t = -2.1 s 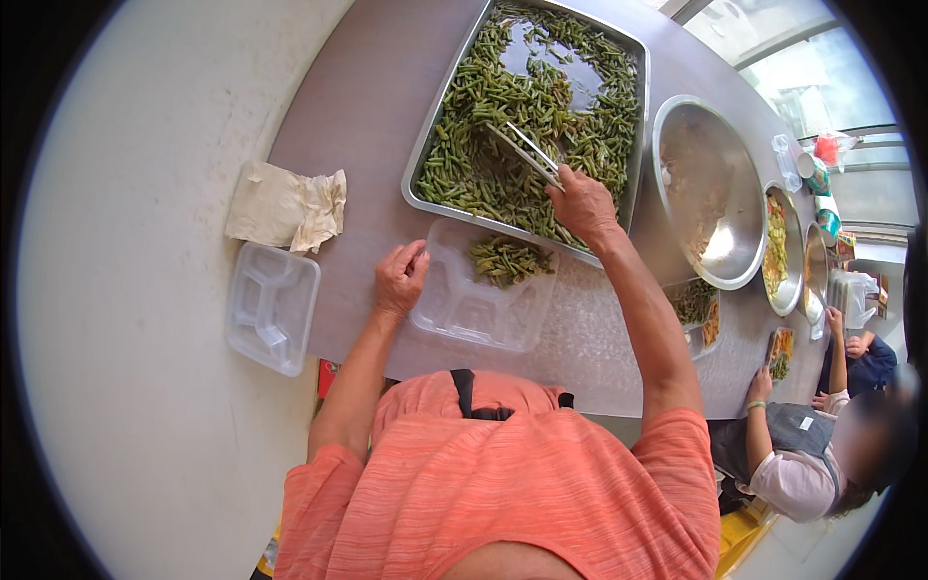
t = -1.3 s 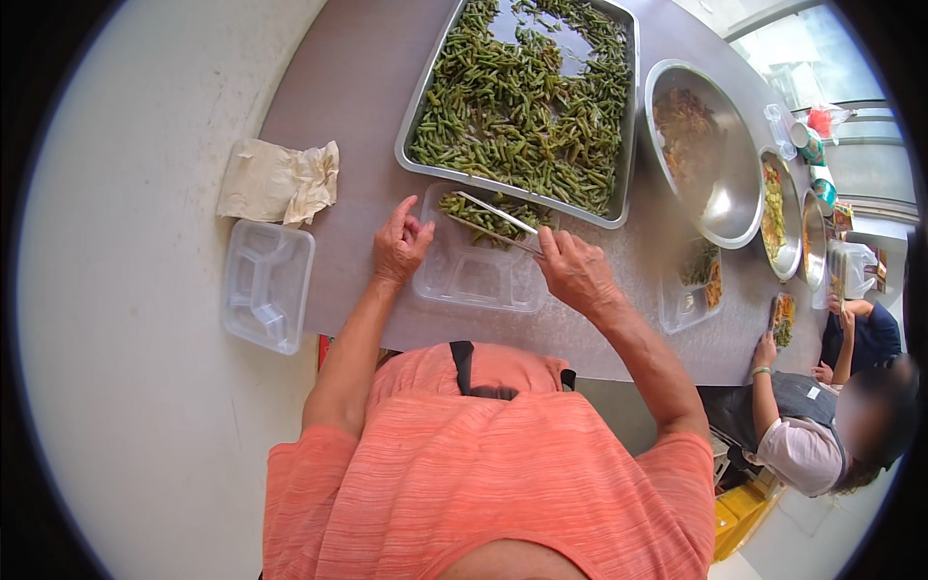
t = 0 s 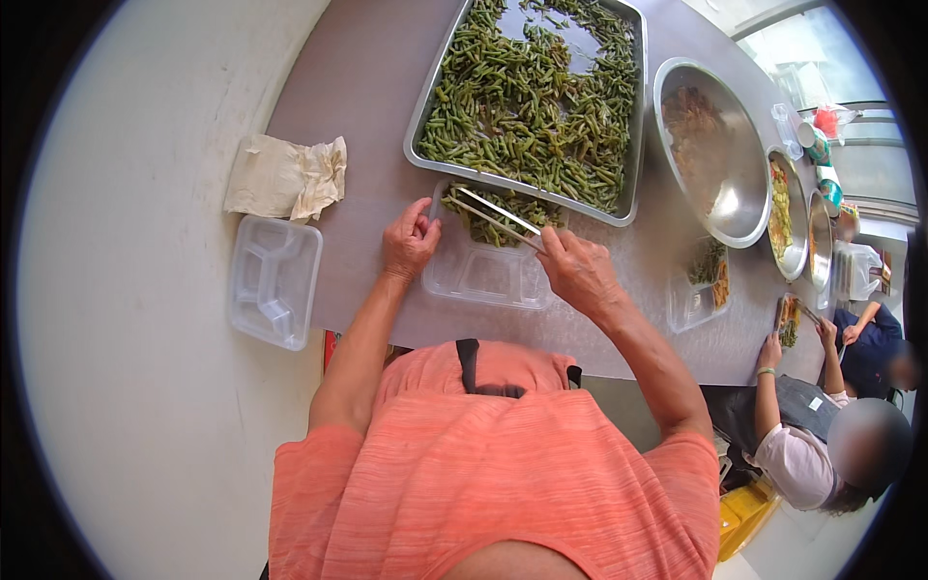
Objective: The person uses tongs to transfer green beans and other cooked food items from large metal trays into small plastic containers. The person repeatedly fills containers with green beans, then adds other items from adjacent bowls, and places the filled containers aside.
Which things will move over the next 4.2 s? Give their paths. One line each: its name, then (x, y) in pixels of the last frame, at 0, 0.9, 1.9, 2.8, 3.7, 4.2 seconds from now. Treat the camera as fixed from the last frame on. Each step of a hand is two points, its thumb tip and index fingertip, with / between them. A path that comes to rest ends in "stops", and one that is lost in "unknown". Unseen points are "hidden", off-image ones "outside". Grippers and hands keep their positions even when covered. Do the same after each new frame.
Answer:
metal tongs: (502, 219) (559, 221) (581, 90) (526, 237) (520, 238) (587, 70)
right hand: (542, 257)/(550, 245) (582, 264)/(597, 242) (593, 121)/(601, 124) (564, 271)/(574, 257) (554, 277)/(566, 263) (599, 106)/(612, 107)

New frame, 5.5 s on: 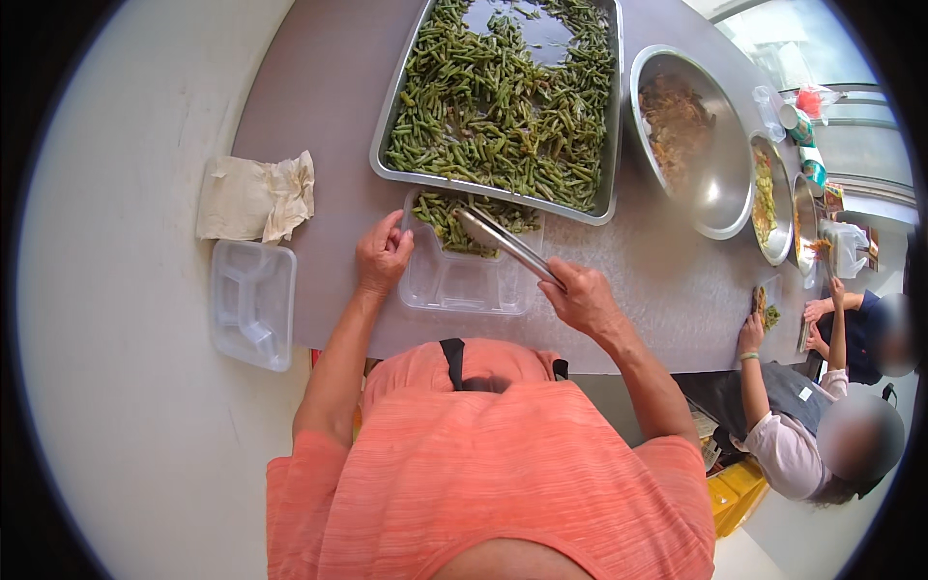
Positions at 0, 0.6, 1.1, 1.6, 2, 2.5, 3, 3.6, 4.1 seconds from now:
metal tongs: (513, 246) (577, 116) (582, 113) (523, 251) (506, 261) (531, 248) (682, 185) (671, 148) (698, 171)
clear plastic compartment container: (471, 252) (469, 260) (468, 262) (470, 259) (471, 257) (469, 260) (575, 276) (593, 263) (602, 256)
left hand: (406, 234)/(401, 213) (405, 245)/(401, 223) (405, 245)/(400, 223) (407, 240)/(401, 218) (410, 234)/(405, 212) (397, 235)/(394, 210) (503, 274)/(494, 253) (529, 278)/(512, 260) (546, 277)/(525, 260)
right hand: (548, 283)/(557, 272) (592, 158)/(605, 155) (595, 150)/(601, 149) (555, 292)/(559, 281) (535, 299)/(540, 294) (550, 297)/(570, 289) (698, 221)/(712, 211) (686, 180)/(687, 178) (702, 191)/(702, 206)

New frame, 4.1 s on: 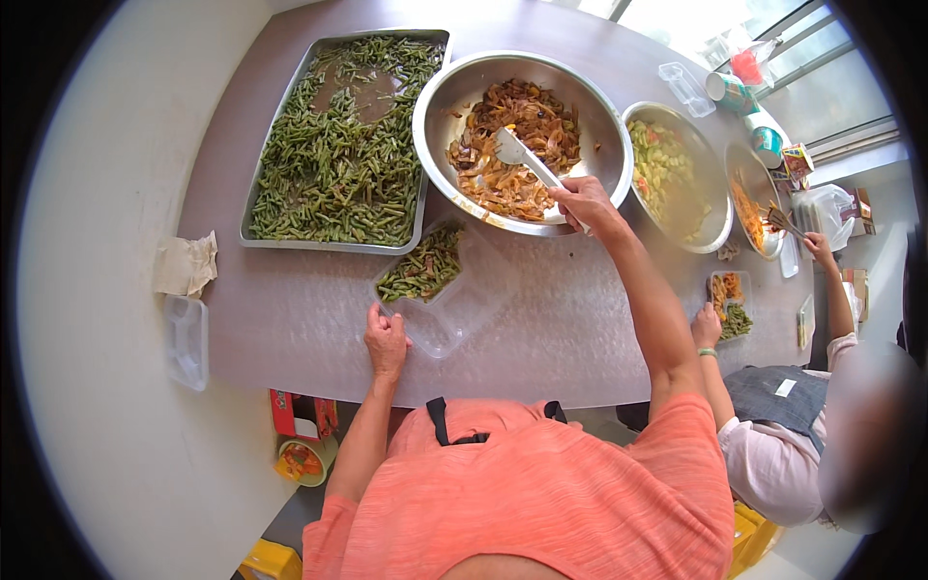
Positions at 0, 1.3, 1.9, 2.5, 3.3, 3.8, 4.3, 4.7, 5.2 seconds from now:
metal tongs: (538, 168) (498, 278) (506, 278) (570, 159) (547, 182) (551, 189) (509, 281) (506, 284) (502, 295)
left hand: (396, 316)/(380, 302) (386, 330)/(369, 318) (348, 323)/(332, 309) (350, 327)/(335, 313) (351, 322)/(337, 310) stops
right hand: (549, 189)/(557, 206) (530, 313)/(538, 298) (537, 315)/(548, 301) (587, 181)/(595, 181) (576, 211)/(583, 206) (588, 227)/(597, 223) (548, 311)/(558, 301) (546, 316)/(556, 302) (542, 325)/(550, 309)

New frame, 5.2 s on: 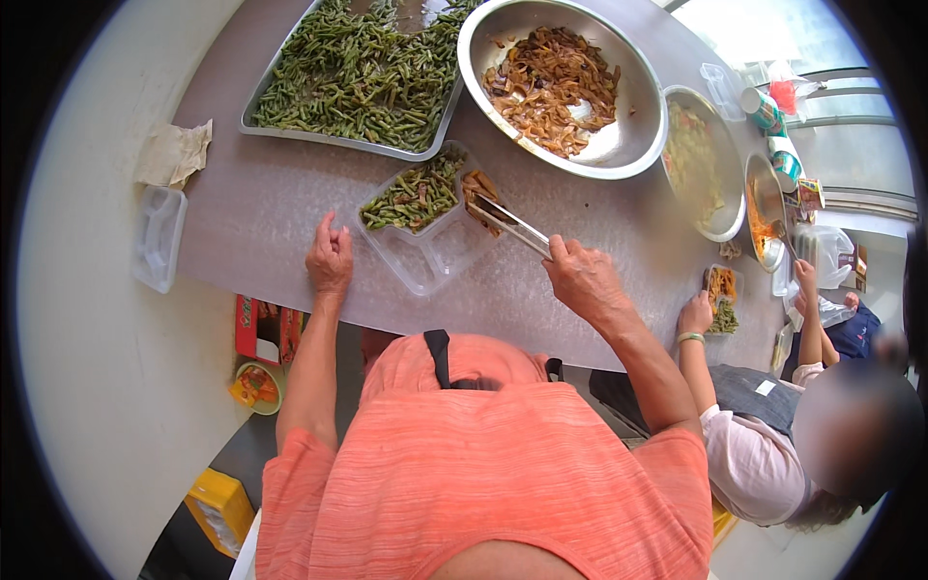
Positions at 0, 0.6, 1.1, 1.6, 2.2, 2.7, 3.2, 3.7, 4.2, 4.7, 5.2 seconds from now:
metal tongs: (513, 226) (522, 213) (498, 225) (517, 240) (535, 194) (528, 101) (560, 92) (565, 103) (541, 89) (576, 125) (533, 227)
right hand: (550, 265)/(561, 250) (545, 261)/(560, 250) (530, 262)/(541, 251) (549, 281)/(562, 263) (560, 249)/(575, 224) (560, 131)/(571, 130) (579, 123)/(590, 128) (588, 138)/(596, 141) (568, 119)/(569, 118) (602, 174)/(603, 169) (562, 266)/(574, 258)

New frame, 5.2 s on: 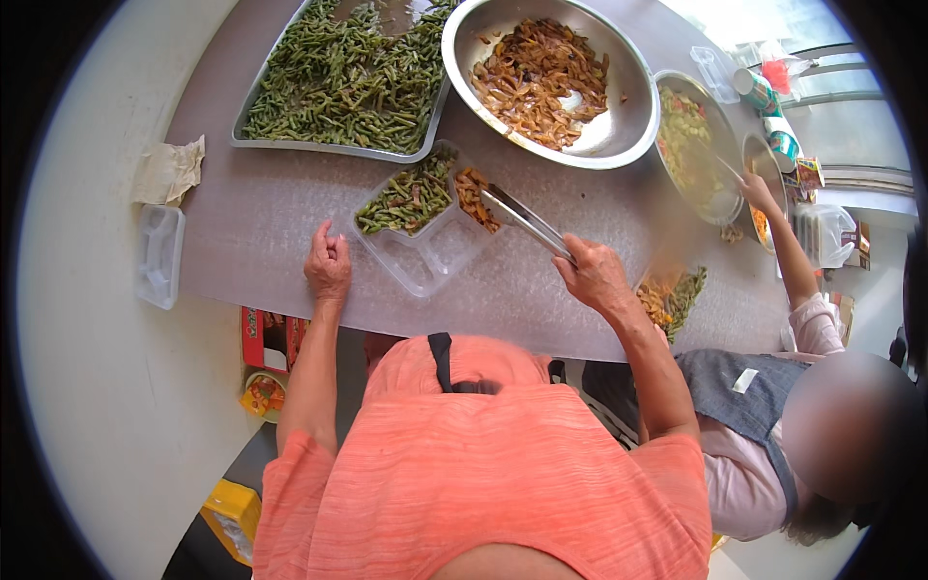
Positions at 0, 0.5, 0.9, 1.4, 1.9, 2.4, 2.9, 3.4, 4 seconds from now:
metal tongs: (528, 222) (524, 202) (515, 202) (512, 239) (546, 238) (499, 230) (447, 237) (502, 260) (589, 316)
clear plastic compartment container: (426, 219) (426, 219) (431, 219) (462, 240) (579, 269) stops
crumpled paper napkin: (186, 170) (186, 170) (186, 170) (186, 170) (186, 170) (186, 170) (197, 167) (391, 190) (641, 213)
left hand: (340, 238)/(328, 221) (339, 240)/(327, 224) (378, 256)/(355, 235) (390, 245)/(380, 215) (504, 250)/(500, 247) (342, 242)/(342, 219) (193, 184)/(196, 168) (373, 214)/(384, 198) (612, 204)/(623, 209)
right hand: (560, 259)/(571, 250) (551, 243)/(564, 238) (538, 246)/(552, 239) (519, 297)/(541, 285) (538, 297)/(563, 287) (478, 278)/(494, 250) (422, 304)/(452, 272) (477, 321)/(509, 299) (564, 358)/(586, 346)

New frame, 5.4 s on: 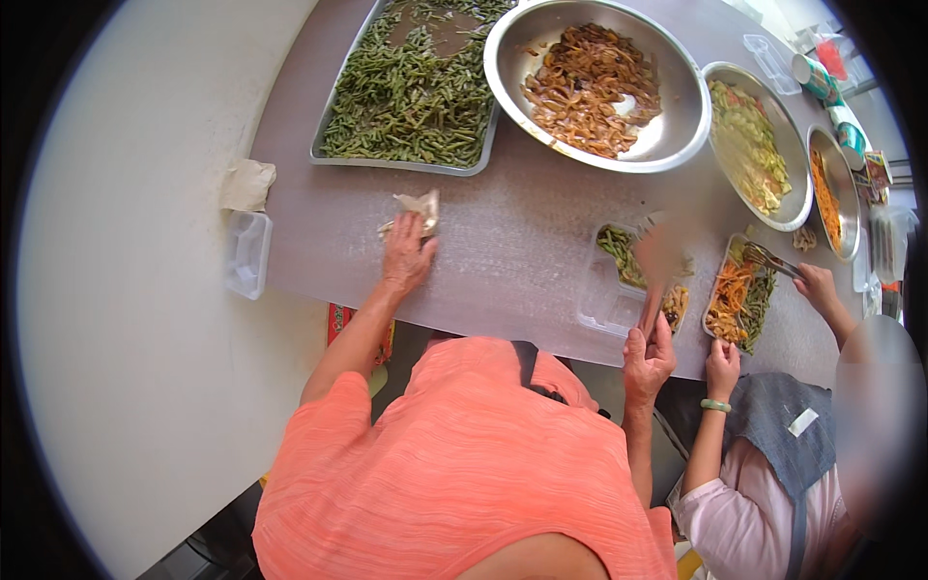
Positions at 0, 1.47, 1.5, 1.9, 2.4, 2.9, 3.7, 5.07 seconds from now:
metal tongs: (654, 290) (604, 271) (603, 270) (586, 261) (442, 152) (435, 139) (440, 135) (435, 181)
crumpled paper napkin: (415, 215) (316, 201) (317, 201) (307, 208) stops
left hand: (432, 243)/(419, 215) (309, 200)/(306, 180) (312, 196)/(309, 175) (377, 212)/(379, 192) (401, 238)/(406, 224) (405, 235)/(412, 222) (428, 230)/(434, 218) (276, 267)/(271, 261)
right hand: (631, 329)/(653, 306) (569, 307)/(560, 305) (569, 309)/(558, 310) (547, 307)/(539, 304) (443, 190)/(467, 187) (434, 182)/(469, 153) (452, 162)/(469, 142) (446, 217)/(446, 201)

